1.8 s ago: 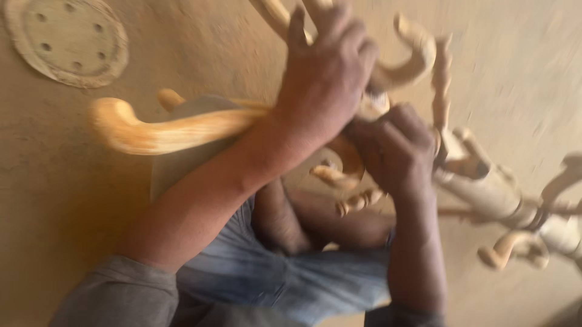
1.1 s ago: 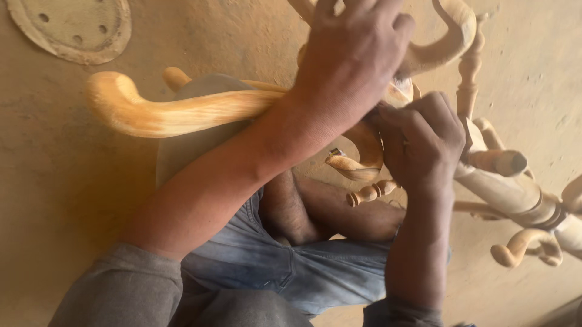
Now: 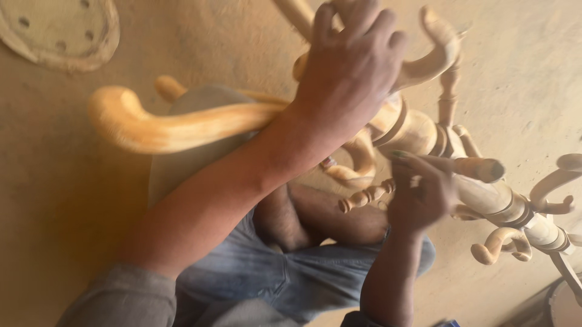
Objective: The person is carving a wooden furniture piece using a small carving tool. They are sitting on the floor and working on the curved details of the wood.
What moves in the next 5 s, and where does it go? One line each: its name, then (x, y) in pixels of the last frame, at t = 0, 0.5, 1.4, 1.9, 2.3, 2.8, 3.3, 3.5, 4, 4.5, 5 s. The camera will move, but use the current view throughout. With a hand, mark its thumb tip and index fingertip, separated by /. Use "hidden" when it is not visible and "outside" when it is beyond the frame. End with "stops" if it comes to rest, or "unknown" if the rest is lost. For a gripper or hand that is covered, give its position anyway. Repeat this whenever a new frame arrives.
carved wooden coat stand: (452, 154) (450, 157) (430, 169) (423, 170) (427, 168) (419, 170) (418, 171) (415, 171) (419, 170) (421, 169) (423, 166)
folded sandpaper strip: (400, 156) (360, 134) (322, 147) (319, 136) (314, 136) (298, 187) (324, 140) (322, 140) (315, 142) (310, 141) (322, 151)
left hand: (386, 58)/(379, 49) (372, 63)/(366, 56) (317, 71)/(331, 56) (308, 71)/(326, 55) (311, 69)/(326, 44) (292, 66)/(318, 48) (292, 68)/(312, 55) (292, 67)/(310, 52) (293, 67)/(316, 51) (298, 62)/(317, 46) (309, 74)/(322, 53)
right hand: (399, 148)/(411, 148) (370, 147)/(375, 152) (319, 169)/(323, 148) (332, 160)/(323, 138) (317, 164)/(307, 145) (314, 194)/(305, 181) (327, 169)/(335, 155) (317, 157)/(329, 145) (323, 164)/(338, 151) (327, 168)/(318, 142) (337, 173)/(330, 154)

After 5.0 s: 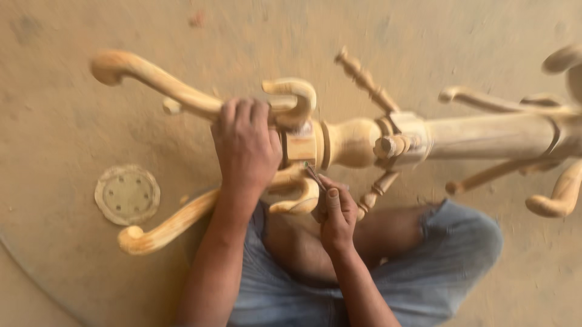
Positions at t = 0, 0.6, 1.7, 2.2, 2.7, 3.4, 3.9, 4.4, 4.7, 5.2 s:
carved wooden coat stand: (406, 139) (407, 136) (400, 127) (398, 125) (402, 125) (407, 130) stops
folded sandpaper strip: (315, 176) (319, 175) (323, 187) (310, 175) (321, 169) (318, 170) (328, 162) stops
left hand: (264, 130)/(263, 112) (263, 119)/(264, 104) (269, 132)/(269, 116) (279, 119)/(278, 106) (280, 109)/(276, 102) (271, 124)/(270, 112) (279, 124)/(275, 105) (280, 124)/(273, 103) (280, 123)/(277, 101) (278, 125)/(271, 100)
right hand: (338, 187)/(323, 175) (341, 194)/(331, 186) (338, 194)/(322, 175) (351, 196)/(334, 176) (356, 194)/(340, 172) (338, 200)/(327, 174) (327, 198)/(334, 175) stops

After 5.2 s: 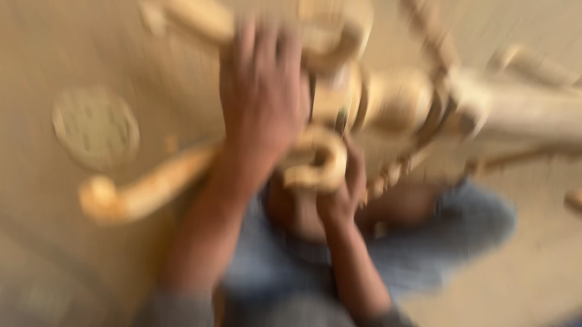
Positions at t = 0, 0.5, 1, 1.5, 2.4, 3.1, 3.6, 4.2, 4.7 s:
carved wooden coat stand: (462, 103) (453, 106) (442, 114) (414, 126) (395, 129) (403, 120) (415, 118) (416, 120) (401, 130)
folded sandpaper strip: (342, 122) (321, 191) (300, 178) (273, 194) (241, 187) (275, 163) (286, 167) (289, 202) (252, 194)
left hand: (294, 70)/(290, 33) (271, 73)/(272, 33) (232, 83)/(240, 67) (219, 98)/(225, 67) (208, 97)/(215, 63) (219, 83)/(227, 56) (227, 77)/(234, 55) (229, 80)/(235, 59) (212, 93)/(220, 68)
right hand: (333, 167)/(343, 142) (324, 197)/(324, 178) (302, 204)/(306, 183) (278, 208)/(284, 183) (260, 213)/(251, 197) (284, 192)/(281, 163) (296, 196)/(296, 165) (300, 226)/(296, 196) (275, 222)/(269, 231)

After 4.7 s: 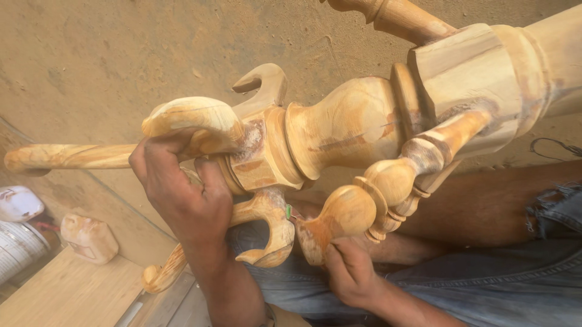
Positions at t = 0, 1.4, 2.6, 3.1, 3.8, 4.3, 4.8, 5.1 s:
carved wooden coat stand: (464, 89) (461, 87) (502, 54) (504, 38) (499, 52) (493, 70) (508, 47) (484, 51)
folded sandpaper strip: (296, 216) (299, 206) (302, 133) (325, 134) (353, 166) (310, 142) (290, 133) (303, 132)
left hand: (201, 160)/(190, 141) (201, 159)/(190, 140) (223, 123)/(210, 101) (230, 87)/(209, 54) (226, 105)/(206, 84) (220, 118)/(207, 96) (236, 76)/(231, 66) (239, 67)/(235, 58)
right hand: (324, 241)/(321, 251) (331, 237)/(324, 232) (334, 161)/(322, 144) (342, 144)/(329, 127) (348, 177)/(352, 160) (334, 158)/(329, 152) (347, 134)/(293, 137) (373, 128)/(306, 120)

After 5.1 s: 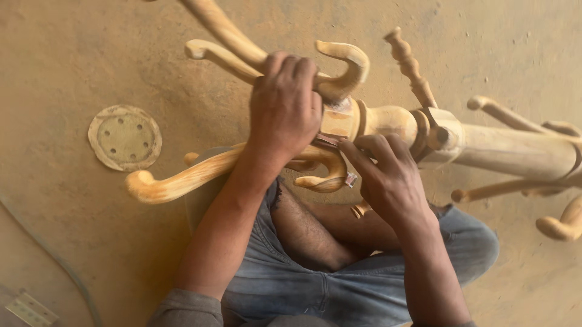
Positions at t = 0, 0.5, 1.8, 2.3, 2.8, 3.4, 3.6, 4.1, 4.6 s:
carved wooden coat stand: (438, 136) (446, 125) (456, 118) (456, 119) (460, 116) (453, 125) (450, 123) (441, 124) (449, 127)
folded sandpaper strip: (327, 141) (352, 132) (363, 132) (362, 129) (394, 167) (359, 140) (362, 141) (371, 138) (363, 145)
left hand: (311, 82)/(310, 76) (334, 71)/(328, 63) (354, 69)/(340, 56) (345, 68)/(337, 54) (348, 72)/(339, 53) (331, 82)/(325, 69) (331, 81)/(330, 55) (354, 78)/(336, 55) (336, 77)/(329, 57)
right hand: (370, 155)/(342, 133) (393, 148)/(350, 133) (389, 136)/(373, 127) (392, 132)/(372, 125) (407, 163)/(386, 150) (367, 159)/(367, 149) (371, 153)/(369, 144) (375, 146)/(374, 144) (374, 147)/(374, 148)

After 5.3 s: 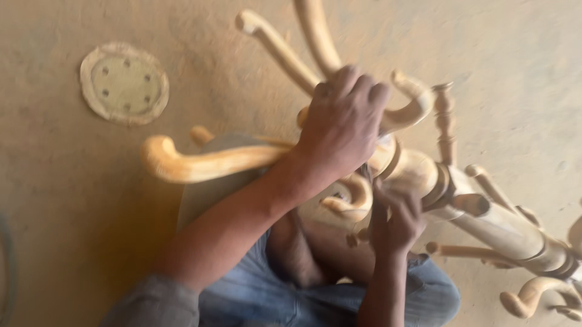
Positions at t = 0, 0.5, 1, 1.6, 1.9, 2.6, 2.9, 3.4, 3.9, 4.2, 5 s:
carved wooden coat stand: (455, 193) (458, 201) (455, 201) (426, 209) (392, 201) (406, 181) (415, 188) (428, 202) (420, 195) (420, 197) (429, 195)
folded sandpaper strip: (368, 174) (374, 208) (378, 233) (330, 243) (305, 257) (347, 214) (323, 182) (343, 162) (328, 167) (332, 163) (326, 160)
left hand: (369, 119)/(365, 107) (363, 117)/(367, 99) (326, 133)/(339, 117) (298, 138)/(313, 121) (292, 122)/(309, 105) (279, 130)/(259, 124) (287, 129)/(265, 130) (295, 139)/(275, 145) (289, 138)/(271, 135) (296, 131)/(278, 119) (297, 135)/(275, 120)
right hand: (373, 188)/(374, 188) (364, 209)/(366, 209) (375, 253)/(392, 240) (330, 266)/(349, 257) (316, 265)/(330, 252) (330, 226)/(345, 208) (313, 198)/(336, 182) (302, 171)/(347, 166) (304, 179)/(333, 164) (310, 181)/(339, 158) (299, 179)/(329, 157)

